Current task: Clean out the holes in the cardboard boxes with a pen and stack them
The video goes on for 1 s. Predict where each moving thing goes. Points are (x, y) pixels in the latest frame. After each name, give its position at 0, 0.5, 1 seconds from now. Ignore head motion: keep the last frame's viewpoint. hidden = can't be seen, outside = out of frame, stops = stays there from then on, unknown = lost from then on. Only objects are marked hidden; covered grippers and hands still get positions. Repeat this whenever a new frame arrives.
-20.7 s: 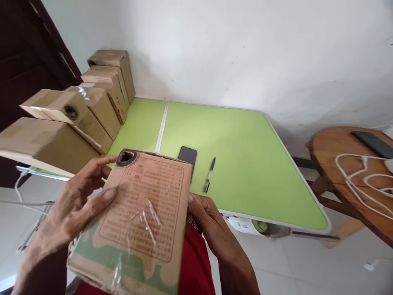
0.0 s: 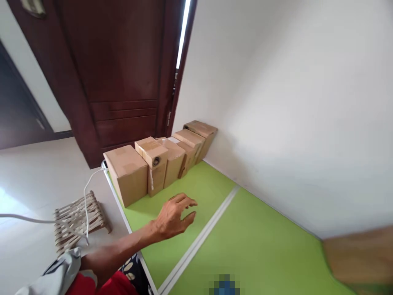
plain brown cardboard box: (127, 173) (141, 192) (158, 214)

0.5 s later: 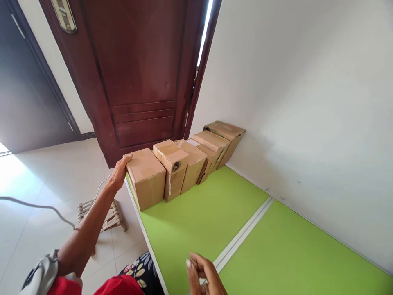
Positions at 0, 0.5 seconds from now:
plain brown cardboard box: (158, 197) (175, 223)

